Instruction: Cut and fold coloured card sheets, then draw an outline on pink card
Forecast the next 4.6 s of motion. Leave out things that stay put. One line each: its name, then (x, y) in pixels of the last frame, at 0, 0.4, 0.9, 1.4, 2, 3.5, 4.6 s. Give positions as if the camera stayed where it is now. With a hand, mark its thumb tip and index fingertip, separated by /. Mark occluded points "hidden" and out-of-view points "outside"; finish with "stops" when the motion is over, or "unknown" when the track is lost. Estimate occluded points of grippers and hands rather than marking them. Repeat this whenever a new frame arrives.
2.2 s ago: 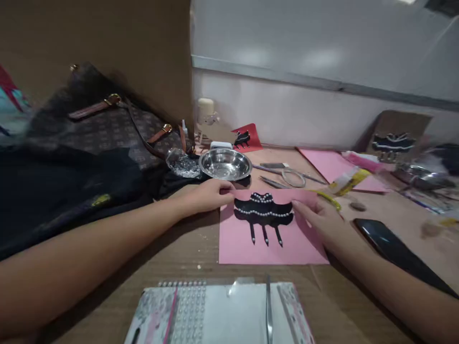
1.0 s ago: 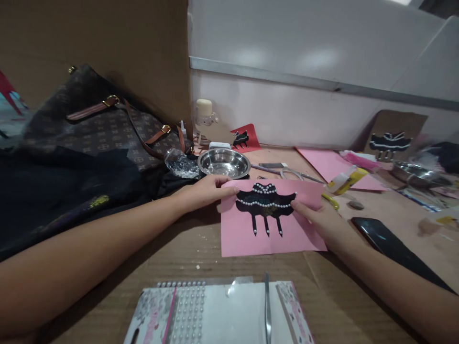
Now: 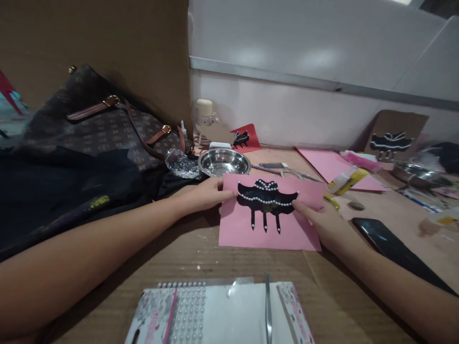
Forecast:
pink card with black pavilion cutout: (270, 213) (268, 211) (267, 211) (267, 208) (267, 210) (260, 209) (256, 211)
left hand: (237, 195)/(241, 194) (236, 194)/(242, 191) (238, 192)/(241, 191) (238, 190)/(241, 191) (237, 195)/(239, 190) (238, 194)/(238, 195) (238, 196)/(232, 196)
right hand: (290, 200)/(288, 204) (293, 198)/(289, 203) (291, 199)/(285, 199) (290, 200)/(286, 202) (290, 199)/(287, 205) (297, 216)/(292, 210) (276, 241)/(266, 242)

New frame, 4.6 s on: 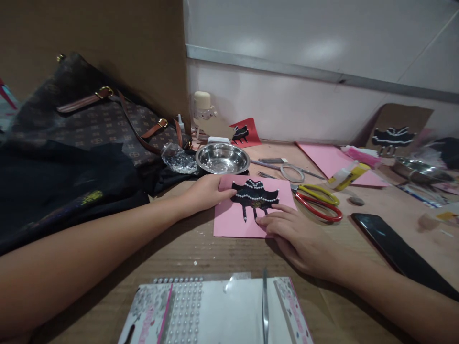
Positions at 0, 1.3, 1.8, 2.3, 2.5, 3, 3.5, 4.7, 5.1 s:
left hand: (236, 191)/(231, 192) (242, 219)/(247, 221) (241, 222)/(245, 224) (250, 222)/(250, 221) (249, 227)/(259, 222) (247, 226)/(255, 223) stops
right hand: (274, 237)/(264, 238) (276, 237)/(263, 234) (277, 236)/(266, 236) (271, 237)/(265, 238) (270, 237)/(265, 240) (274, 238)/(265, 240) (273, 238)/(265, 240) (279, 227)/(273, 225) (277, 230)/(272, 231)

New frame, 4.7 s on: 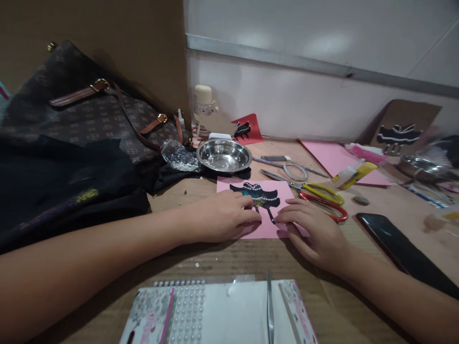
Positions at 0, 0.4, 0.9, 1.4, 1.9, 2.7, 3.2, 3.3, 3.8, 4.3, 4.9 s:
left hand: (256, 227)/(258, 224) (254, 226)/(258, 224) (252, 226)/(259, 223) (255, 225)/(260, 222) (250, 222)/(253, 220) (246, 217)/(251, 219) (252, 224)/(254, 222) (253, 226)/(262, 221) stops

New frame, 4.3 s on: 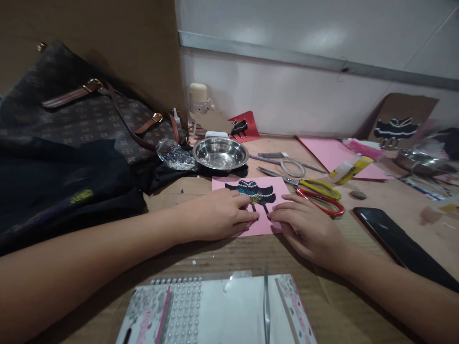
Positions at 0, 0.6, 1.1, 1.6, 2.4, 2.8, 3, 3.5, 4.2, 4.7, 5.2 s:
left hand: (251, 226)/(256, 220) (251, 225)/(256, 219) (245, 219)/(246, 221) unknown
right hand: (277, 226)/(268, 223) (277, 226)/(269, 223) (277, 226)/(271, 225) (279, 227)/(272, 226) (278, 227)/(272, 225) (278, 226)/(271, 225) (277, 227)/(271, 227) (278, 227)/(271, 227) (277, 227)/(272, 228) (277, 226)/(271, 229) (278, 227)/(272, 231)

